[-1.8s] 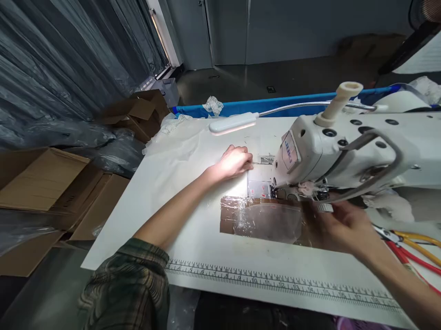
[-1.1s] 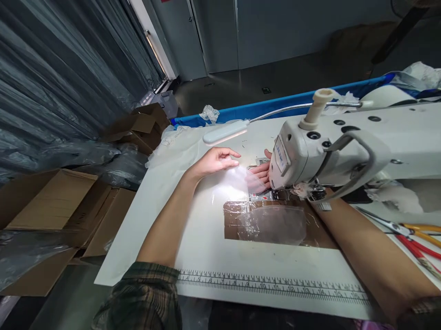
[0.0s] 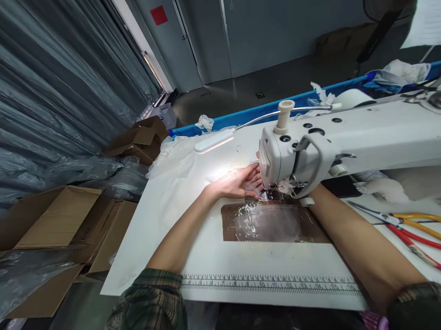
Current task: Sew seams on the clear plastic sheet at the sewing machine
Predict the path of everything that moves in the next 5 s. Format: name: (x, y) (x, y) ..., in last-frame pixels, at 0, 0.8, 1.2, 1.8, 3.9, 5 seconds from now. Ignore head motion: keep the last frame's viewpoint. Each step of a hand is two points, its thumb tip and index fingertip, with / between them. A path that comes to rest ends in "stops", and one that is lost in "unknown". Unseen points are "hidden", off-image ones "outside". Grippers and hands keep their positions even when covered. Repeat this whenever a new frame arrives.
blue thread snips: hidden (325, 210) (289, 209) (268, 197) (268, 197) (346, 217)
translucent sheet piece: (238, 182) (238, 190) (235, 188) (231, 186) (229, 187) (230, 180)
left hand: (260, 201)/(261, 178) (265, 198)/(259, 186) (264, 200)/(261, 187) (263, 198)/(260, 178) (264, 200)/(254, 172) (247, 181)/(246, 181)

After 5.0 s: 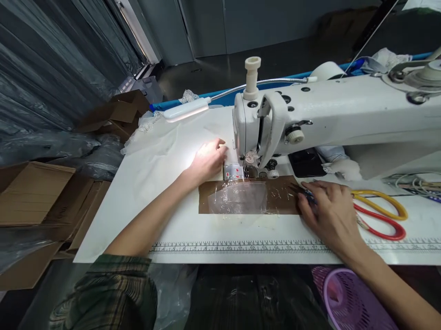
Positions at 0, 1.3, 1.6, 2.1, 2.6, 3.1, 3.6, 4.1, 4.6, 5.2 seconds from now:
blue thread snips: (307, 193) (315, 199) stops
translucent sheet piece: (207, 158) (196, 164) (196, 164) (196, 164) hidden hidden hidden hidden hidden hidden
left hand: (224, 160)/(224, 161) (232, 193)/(236, 195) (231, 196)/(239, 195) (237, 194)/(232, 184) (236, 194)/(233, 184) (235, 194)/(233, 183) (237, 196)/(242, 190) (241, 210)/(246, 207) (240, 220)/(232, 215) (240, 209)/(228, 202)
right hand: (300, 198)/(300, 185) (268, 218)/(259, 223) (252, 196)/(243, 190) (240, 196)/(241, 196) (242, 196)/(243, 196) (242, 197)/(243, 198) (244, 193)/(248, 195) (275, 196)/(278, 197) (267, 205)/(266, 203) (252, 203)/(254, 210)

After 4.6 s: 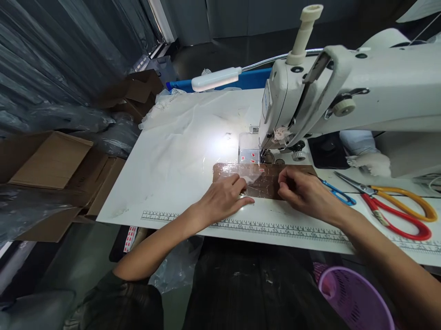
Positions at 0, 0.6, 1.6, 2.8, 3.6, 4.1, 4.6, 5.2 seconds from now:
translucent sheet piece: (248, 180) (254, 178) (254, 188) (248, 174) (251, 181) stops
left hand: (253, 201)/(245, 196) (254, 191)/(242, 183) (233, 192)/(228, 200) (257, 185)/(253, 176) (260, 189)/(263, 174) (259, 187)/(257, 180) (256, 209)/(252, 210) (254, 209)/(253, 207)
right hand: (282, 190)/(281, 188) (268, 185)/(268, 193) (274, 170)/(272, 178) (254, 190)/(255, 187) (283, 206)/(286, 216) (288, 269)/(292, 271) (280, 184)/(269, 179) (270, 180)/(259, 170)

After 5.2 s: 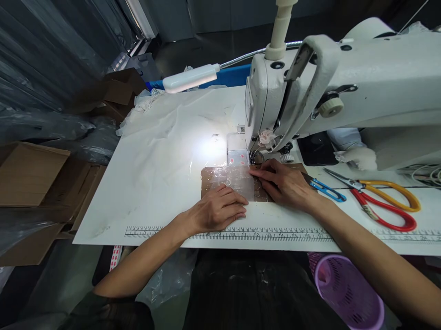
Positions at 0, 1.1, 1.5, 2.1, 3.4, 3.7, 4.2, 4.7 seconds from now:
translucent sheet piece: (240, 183) (242, 184) (242, 183) (242, 183) (243, 183) (242, 181) (243, 176) (242, 173)
left hand: (246, 216)/(244, 214) (250, 178)/(249, 168) (248, 176)/(249, 163) (248, 175)/(250, 164) (249, 177)/(248, 177) (248, 185)/(249, 175) (249, 177)/(248, 167) (245, 182)/(246, 177)
right hand: (261, 182)/(250, 172) (263, 187)/(250, 181) (264, 183)/(249, 176) (264, 182)/(250, 176) (264, 181)/(251, 177) (264, 182)/(251, 176) (262, 180)/(251, 173) (276, 175)/(263, 169)

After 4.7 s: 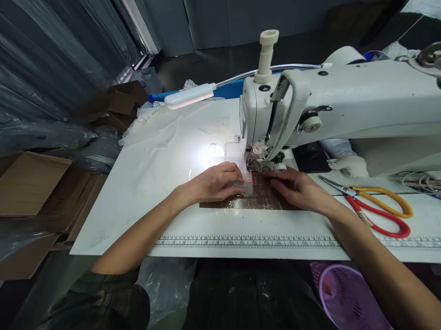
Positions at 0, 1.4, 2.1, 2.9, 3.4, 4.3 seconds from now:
translucent sheet piece: (240, 182) (236, 180) (240, 181) (242, 182) (238, 174) (233, 164)
left hand: (243, 190)/(243, 185) (239, 177)/(240, 176) (243, 191)/(245, 192) (245, 193)/(245, 193) (243, 200)/(242, 195) (242, 194)/(246, 179)
right hand: (272, 183)/(260, 177) (259, 195)/(246, 188) (264, 183)/(249, 175) (264, 184)/(249, 177) (260, 189)/(249, 180) (257, 187)/(249, 179)

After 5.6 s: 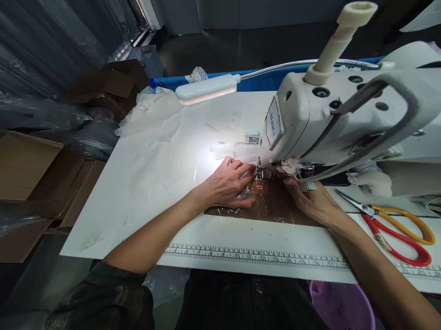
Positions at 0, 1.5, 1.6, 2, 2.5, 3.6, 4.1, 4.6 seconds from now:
translucent sheet piece: hidden (157, 189) (157, 189) (154, 182) (165, 196) (248, 195) (250, 197) (264, 205)
left hand: (255, 200)/(255, 177) (156, 214)/(158, 206) (143, 205)/(146, 198) (127, 179)/(132, 177) (150, 203)/(158, 201) (232, 172)/(225, 177) (231, 177)/(227, 176) (248, 231)/(257, 212)

